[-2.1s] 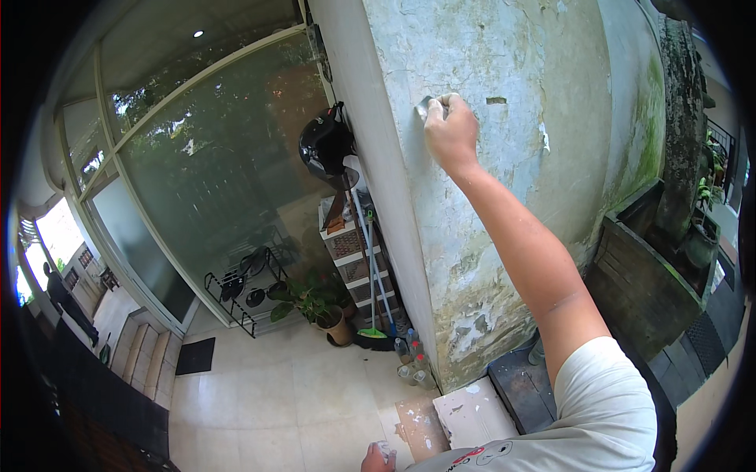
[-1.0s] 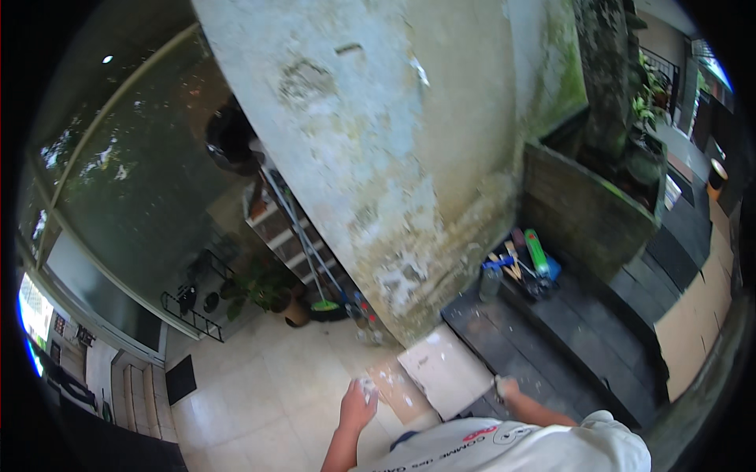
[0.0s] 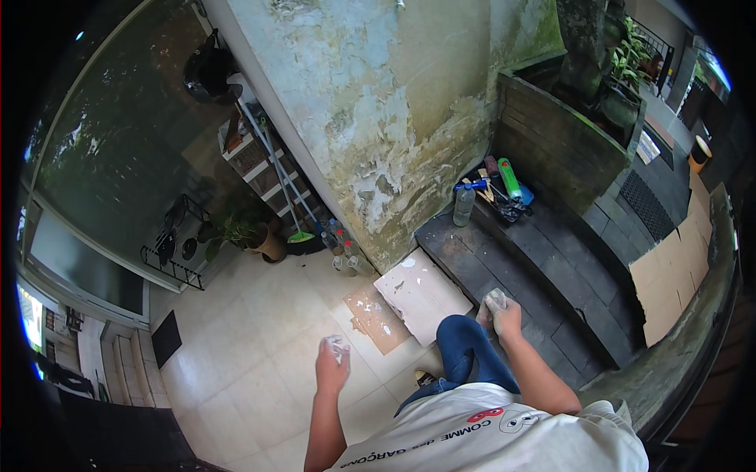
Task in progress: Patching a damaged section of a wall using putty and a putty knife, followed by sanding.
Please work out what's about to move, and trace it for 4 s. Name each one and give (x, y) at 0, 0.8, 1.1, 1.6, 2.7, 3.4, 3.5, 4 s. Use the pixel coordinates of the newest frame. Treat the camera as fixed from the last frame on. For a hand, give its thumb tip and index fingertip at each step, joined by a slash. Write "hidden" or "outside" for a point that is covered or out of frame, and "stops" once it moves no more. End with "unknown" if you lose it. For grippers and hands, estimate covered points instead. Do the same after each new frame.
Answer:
folded piece of sandpaper: (488, 309) (424, 69) (388, 27) (391, 94) (390, 143) (385, 143) stops
left hand: (347, 348)/(338, 341) outside outside outside stops
right hand: (488, 301)/(486, 306) (430, 77)/(422, 58) (403, 37)/(390, 14) (408, 97)/(387, 81) (397, 138)/(393, 137) (389, 134)/(380, 134) stops

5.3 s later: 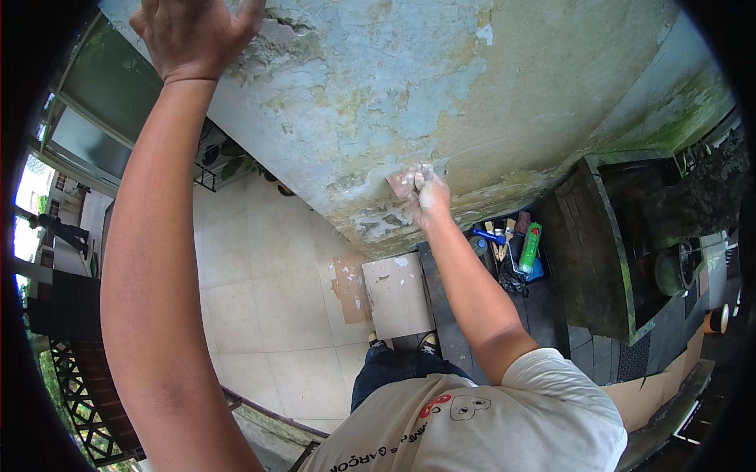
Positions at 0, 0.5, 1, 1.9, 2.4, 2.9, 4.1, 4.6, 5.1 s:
folded piece of sandpaper: (406, 182) (406, 184) (408, 182) (411, 188) (405, 182) (375, 143) (348, 83) (351, 80) (339, 69)
right hand: (416, 176)/(408, 176) (417, 172)/(410, 170) (417, 171)/(411, 174) (417, 177)/(411, 179) (414, 175)/(410, 174) (392, 133)/(381, 135) (345, 100)/(349, 79) (350, 89)/(353, 72) (334, 78)/(337, 61)

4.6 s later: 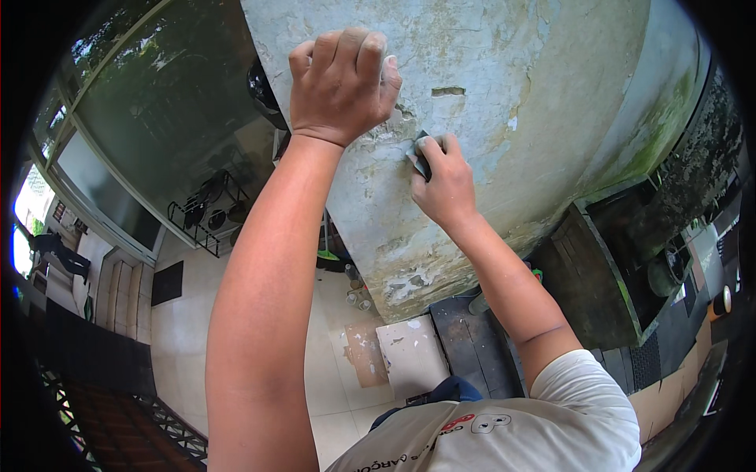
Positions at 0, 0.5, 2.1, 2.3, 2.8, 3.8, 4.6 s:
folded piece of sandpaper: (421, 156) (416, 146) (420, 138) (433, 139) (435, 141) (423, 147) (431, 20)
right hand: (418, 163)/(423, 150) (410, 154)/(416, 140) (433, 130)/(433, 122) (435, 129)/(439, 125) (433, 128)/(439, 130) (428, 136)/(431, 139) (439, 22)/outside

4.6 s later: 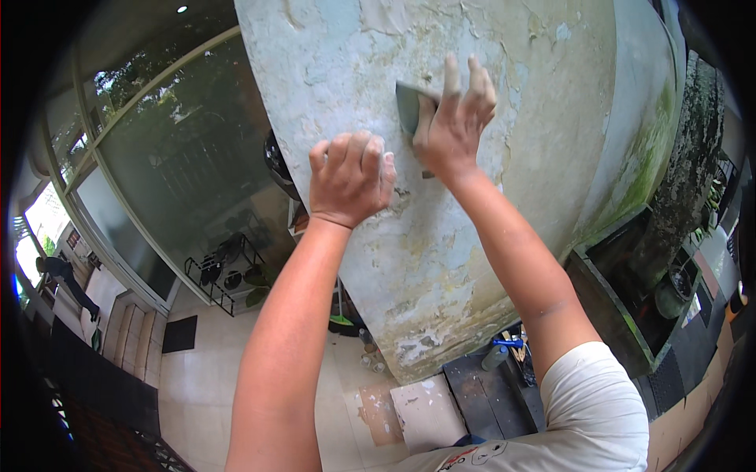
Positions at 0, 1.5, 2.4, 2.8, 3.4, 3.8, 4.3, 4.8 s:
folded piece of sandpaper: (413, 107) (359, 77) outside (357, 8) (349, 63) (337, 52) (336, 7) outside
left hand: (382, 159)/(375, 141) (367, 169)/(360, 154) (391, 171)/(388, 155) (389, 169)/(384, 153) (410, 399)/(405, 388) (394, 400)/(391, 397) (400, 397)/(409, 400) (380, 437)/(379, 432)
right hand: (421, 107)/(439, 68) (360, 42)/outside outside (363, 5)/outside (361, 31)/outside (347, 29)/outside outside outside

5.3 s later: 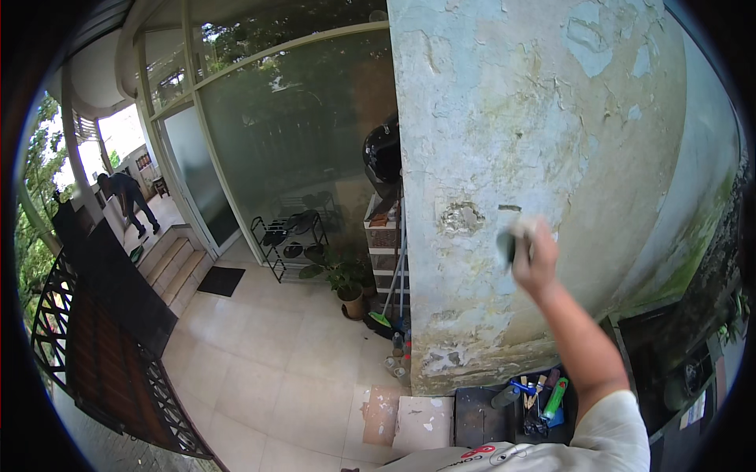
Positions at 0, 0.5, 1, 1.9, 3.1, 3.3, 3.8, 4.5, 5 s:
folded piece of sandpaper: (509, 245) (506, 450) (498, 454) (509, 456) (436, 442) (432, 443) (483, 311) (445, 320) (423, 471)
left hand: (359, 446)/(361, 452) (337, 443)/(337, 448) outside outside (311, 459)/(313, 462) (307, 443)/(308, 446) (303, 446)/(301, 449) (293, 442)/(293, 445) (294, 452)/(292, 450)
right hand: (516, 237)/(510, 234) (504, 451)/(505, 454) (497, 456)/(500, 457) (508, 458)/(504, 461) (433, 445)/(427, 445) (429, 443)/(423, 444) (489, 313)/(495, 314) (448, 320)/(453, 319) (425, 469)/outside

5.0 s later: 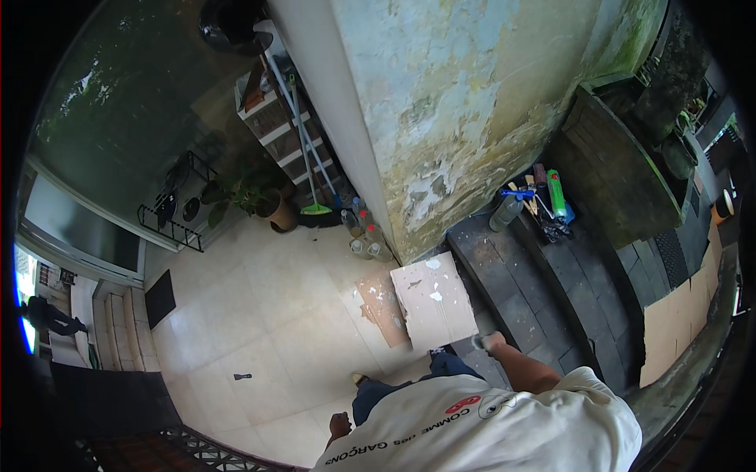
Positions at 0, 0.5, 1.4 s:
folded piece of sandpaper: (480, 342) (427, 365) (393, 411)
left hand: (348, 418)/(345, 417) (286, 379)/(287, 383) (257, 413)/(256, 412)
right hand: (480, 338)/(484, 344) (423, 366)/(430, 368) (389, 408)/(389, 412)

